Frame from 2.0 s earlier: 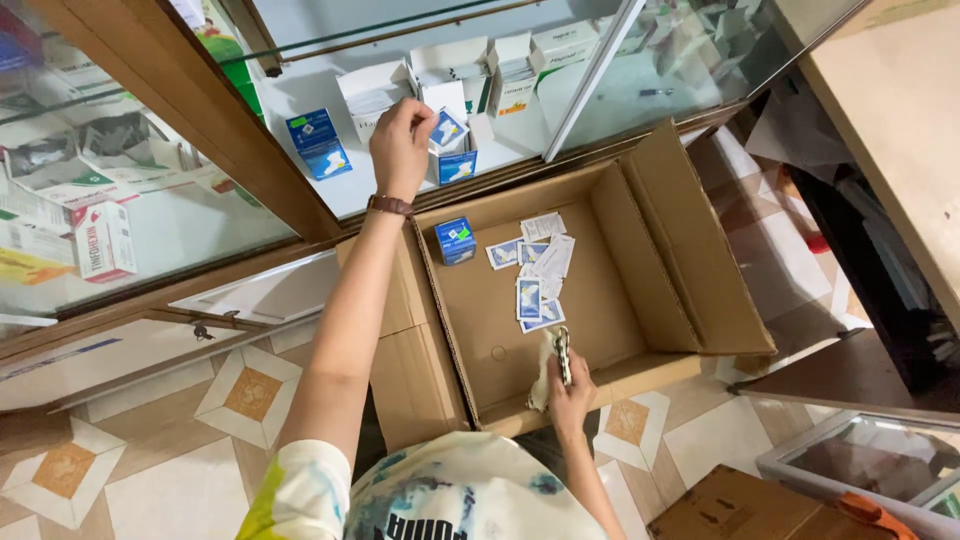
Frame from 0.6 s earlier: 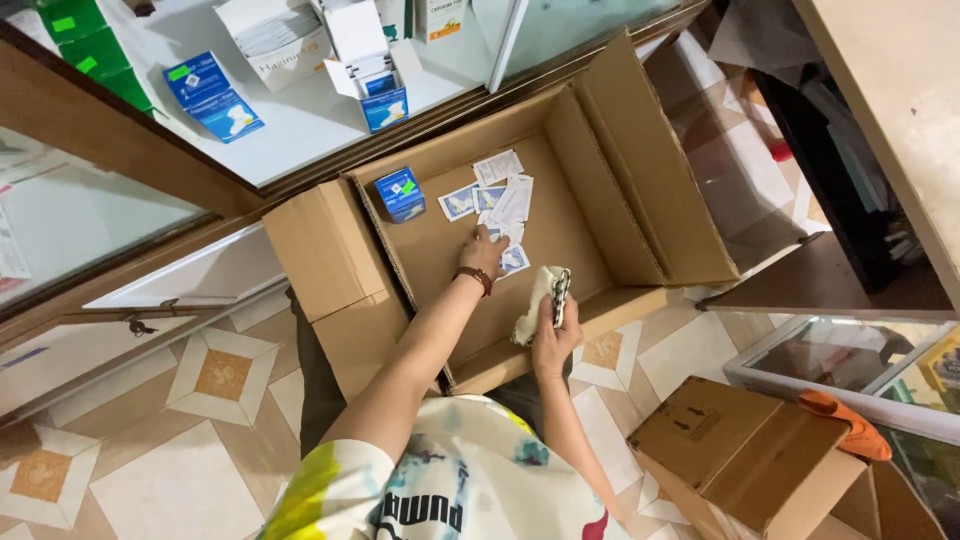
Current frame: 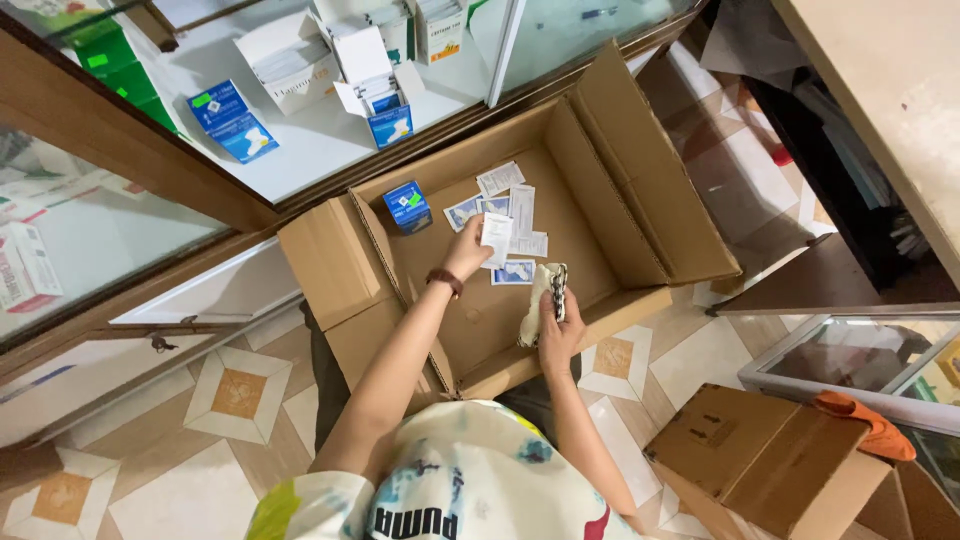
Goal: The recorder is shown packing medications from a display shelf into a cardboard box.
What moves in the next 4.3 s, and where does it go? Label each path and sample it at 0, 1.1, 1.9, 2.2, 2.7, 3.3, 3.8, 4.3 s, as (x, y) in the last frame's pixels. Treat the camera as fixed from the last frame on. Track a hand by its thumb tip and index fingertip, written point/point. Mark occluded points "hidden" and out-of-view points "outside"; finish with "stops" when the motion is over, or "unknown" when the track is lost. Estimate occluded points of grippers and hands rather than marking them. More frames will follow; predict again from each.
cream cloth with dark patterned edge: (543, 300) (473, 311) (490, 273) (468, 291) (482, 320) (499, 314) (516, 323) (521, 327)
blue and white sachet: (495, 240) (456, 251) (469, 287) (458, 255) (452, 258) (482, 280) (425, 186) (377, 103)
left hand: (491, 249)/(488, 217) (437, 237)/(467, 209) (464, 255)/(493, 228) (441, 248)/(468, 218) (433, 228)/(463, 212) (479, 285)/(483, 264) (406, 194)/(406, 190) (373, 94)/(370, 94)
right hand: (547, 294)/(555, 283) (481, 330)/(472, 299) (489, 287)/(491, 259) (479, 313)/(471, 278) (486, 342)/(476, 309) (516, 329)/(496, 295) (521, 327)/(516, 300) (527, 333)/(527, 307)

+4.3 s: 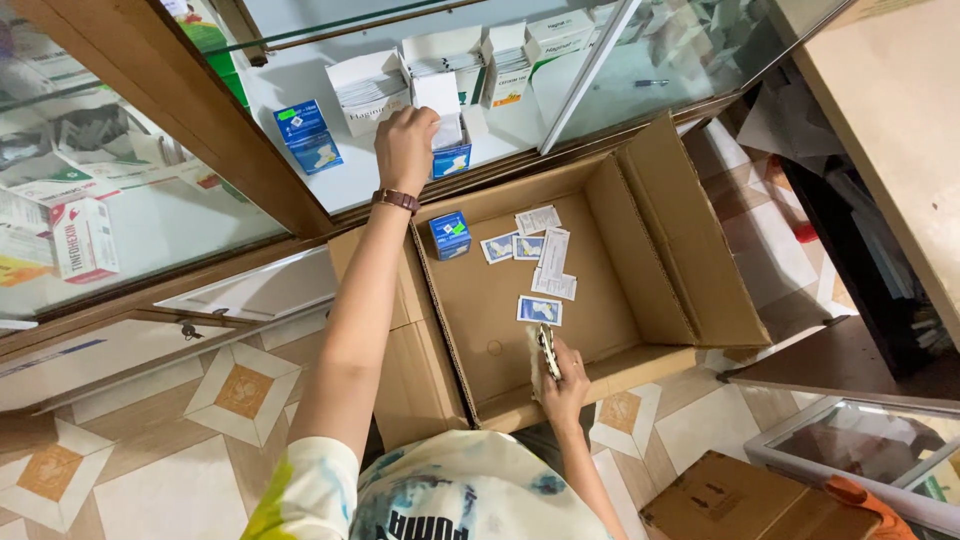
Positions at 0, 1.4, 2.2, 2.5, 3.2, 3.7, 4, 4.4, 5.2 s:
cream cloth with dark patterned edge: (543, 359) (560, 352) (559, 353) (555, 352) (525, 384) (521, 388) (529, 389) stops
open blue medicine box with white flaps: (450, 148) (450, 148) (445, 139) (468, 188) (545, 327) (537, 332) stops
blue and white sachet: (540, 310) (545, 307) (572, 309) stops
left hand: (436, 123)/(433, 122) (534, 303)/(541, 291) (444, 165)/(427, 137) (454, 217)/(456, 214) (536, 359)/(533, 348) (520, 345)/(536, 322) (519, 341)/(538, 315) (517, 348)/(544, 314) (529, 345)/(554, 325)
right hand: (548, 365)/(552, 340) (562, 351)/(571, 340) (562, 351)/(573, 339) (557, 346)/(570, 331) (559, 319)/(531, 302) (544, 322)/(521, 309) (545, 328)/(532, 314) stops

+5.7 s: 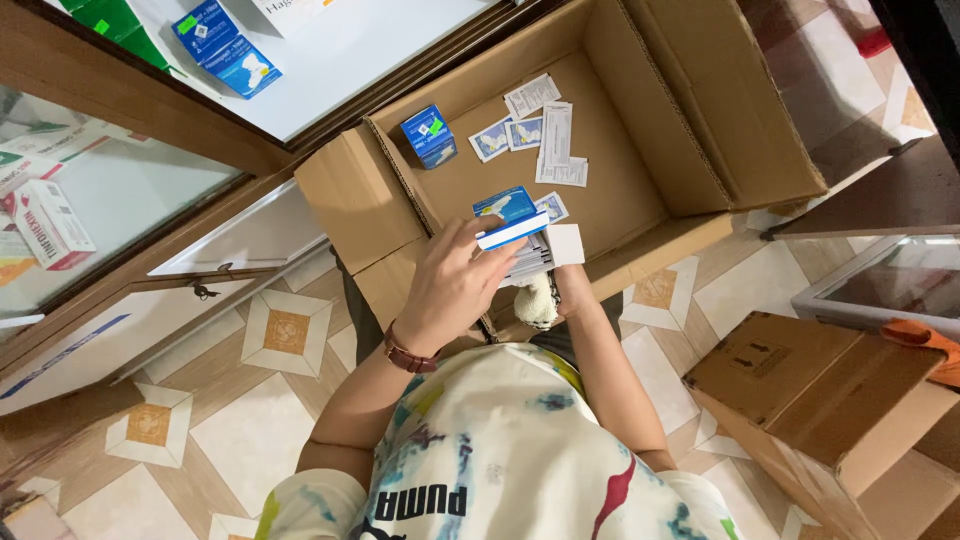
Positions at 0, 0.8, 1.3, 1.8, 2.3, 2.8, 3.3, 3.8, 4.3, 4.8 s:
cream cloth with dark patterned edge: (537, 303) (536, 302) (536, 301) (536, 302) (530, 279) (565, 265) (600, 239) (585, 238) (588, 242) (507, 217)
open blue medicine box with white flaps: (521, 246) (520, 245) (520, 246) (519, 243) (435, 96) (376, 3) (373, 21) stops
blue and white sachet: (550, 207) (550, 207) (550, 207) (550, 207) (550, 207) (550, 207) (550, 207) (547, 214) (525, 204) (437, 241)
left hand: (512, 263)/(523, 233) (511, 262)/(518, 235) (496, 258)/(514, 241) (524, 283)/(515, 230) (446, 125)/(411, 76) (386, 37)/outside (506, 130)/(513, 111) (542, 211)/(549, 195) (542, 203)/(551, 171) (472, 194)/(505, 162)
right hand: (551, 227)/(525, 224) (549, 228)/(526, 224) (547, 228)/(525, 223) (547, 228)/(525, 223) (545, 234)/(519, 235) (586, 238)/(571, 222) (609, 230)/(620, 210) (585, 238)/(598, 222) (592, 234)/(601, 219) (516, 247)/(507, 206)

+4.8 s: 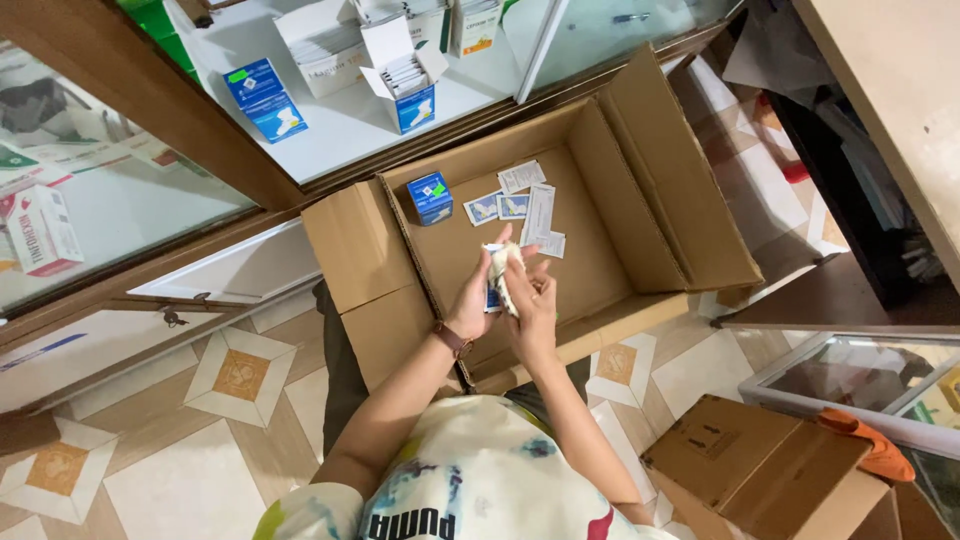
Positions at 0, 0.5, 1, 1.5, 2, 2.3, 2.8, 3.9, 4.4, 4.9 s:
cream cloth with dark patterned edge: (506, 273) (540, 326) (514, 270) (489, 325) (504, 328) (523, 320) (538, 321) (564, 312) stops
blue and white sachet: (492, 280) (481, 269) (490, 287) (481, 267) (509, 261) (431, 159) (423, 78) hidden hidden hidden
left hand: (479, 249)/(508, 225) (477, 245)/(499, 231) (489, 260)/(527, 247) (480, 246)/(487, 220) (499, 277)/(505, 265) (426, 176)/(419, 157) (396, 89)/(415, 75) (509, 196)/(512, 196) (529, 270)/(521, 262) (516, 259)/(520, 255)
right hand: (510, 301)/(509, 263) (540, 336)/(538, 305) (511, 277)/(527, 249) (488, 340)/(483, 309) (498, 335)/(501, 295) (516, 319)/(524, 289) (535, 314)/(545, 294) (565, 309)/(577, 295) stops

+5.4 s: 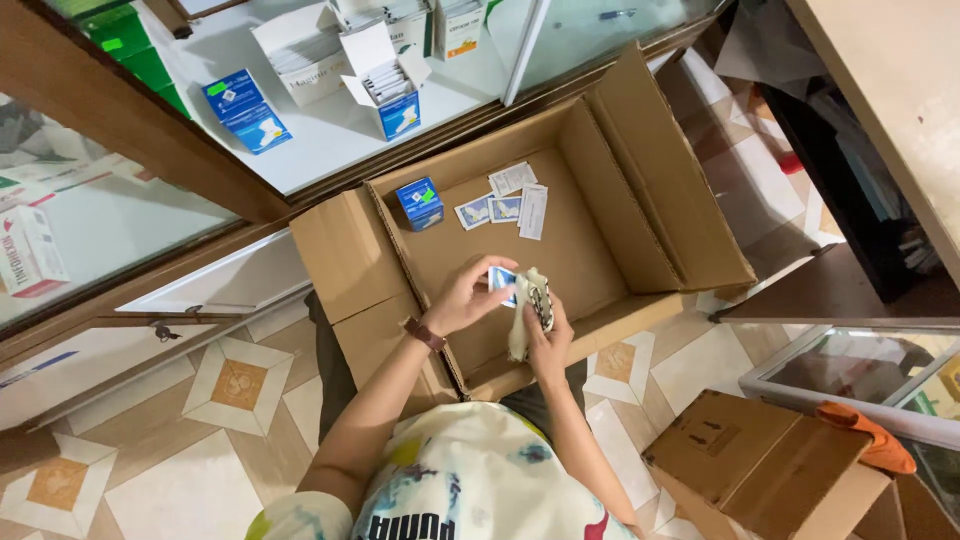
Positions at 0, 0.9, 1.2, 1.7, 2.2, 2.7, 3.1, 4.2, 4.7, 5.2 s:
cream cloth with dark patterned edge: (531, 309) (462, 291) (425, 313) (503, 317) (419, 303) (462, 314) (473, 330) (469, 294) stops
open blue medicine box with white flaps: (393, 100) (393, 100) (393, 100) (393, 100) (393, 100) (393, 100) (393, 100) (449, 132) (485, 283) (505, 326)
blue and white sachet: (502, 285) (472, 281) (459, 264) (462, 284) (457, 266) (446, 265) (464, 279) (523, 297) (571, 315) (547, 348)
left hand: (505, 284)/(511, 263) (459, 269)/(492, 252) (435, 255)/(478, 229) (452, 263)/(468, 258) (441, 261)/(483, 234) (429, 249)/(454, 239) (465, 264)/(466, 262) (436, 152)/(409, 109) (491, 306)/(470, 262) (497, 364)/(476, 303)
right hand: (528, 307)/(538, 287) (506, 288)/(518, 260) (478, 324)/(465, 291) (535, 310)/(538, 288) (469, 312)/(468, 282) (487, 312)/(480, 289) (489, 308)/(490, 286) (532, 304)/(531, 297) (578, 324)/(582, 315) (572, 343)/(566, 341)

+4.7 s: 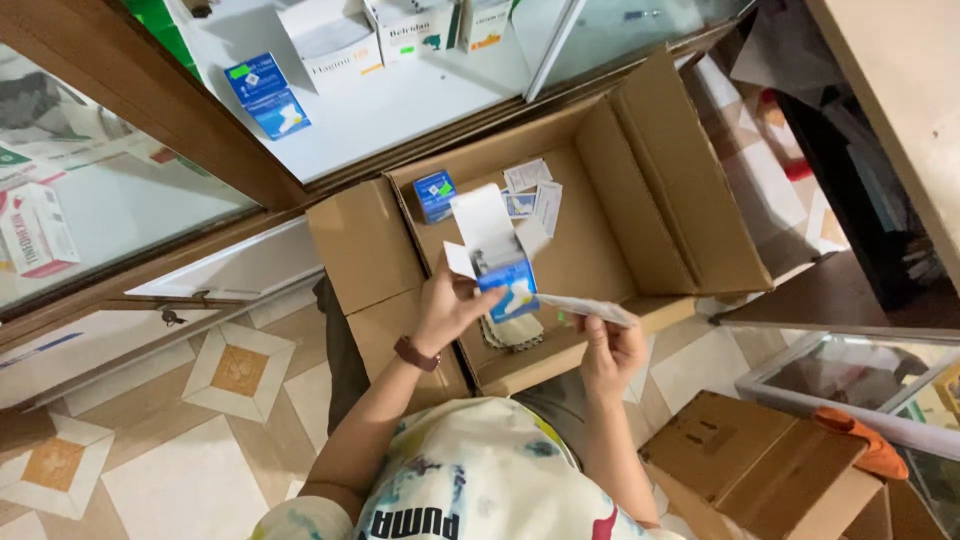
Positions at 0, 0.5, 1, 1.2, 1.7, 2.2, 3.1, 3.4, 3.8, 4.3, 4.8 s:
open blue medicine box with white flaps: (502, 274) (523, 317) (523, 320) (525, 322) (520, 324) (512, 324) stops
blue and white sachet: (586, 309) (564, 342) (570, 338) (539, 340) (521, 334) hidden hidden hidden hidden hidden hidden
left hand: (505, 298)/(485, 254) (510, 356)/(491, 294) (507, 357)/(490, 299) (509, 357)/(493, 302) (499, 350)/(490, 303) (487, 342)/(484, 301) (481, 342)/(492, 299) (486, 342)/(491, 298) (487, 348)/(491, 306) (484, 347)/(495, 304) (501, 357)/(493, 305)
right hand: (592, 319)/(596, 310) (588, 336)/(582, 334) (580, 338)/(575, 334) (556, 339)/(554, 334) (545, 334)/(545, 324) (533, 347)/(528, 330) (522, 341)/(529, 312) (514, 353)/(526, 328) (517, 352)/(529, 322) (520, 349)/(535, 328) (519, 328)/(527, 319)

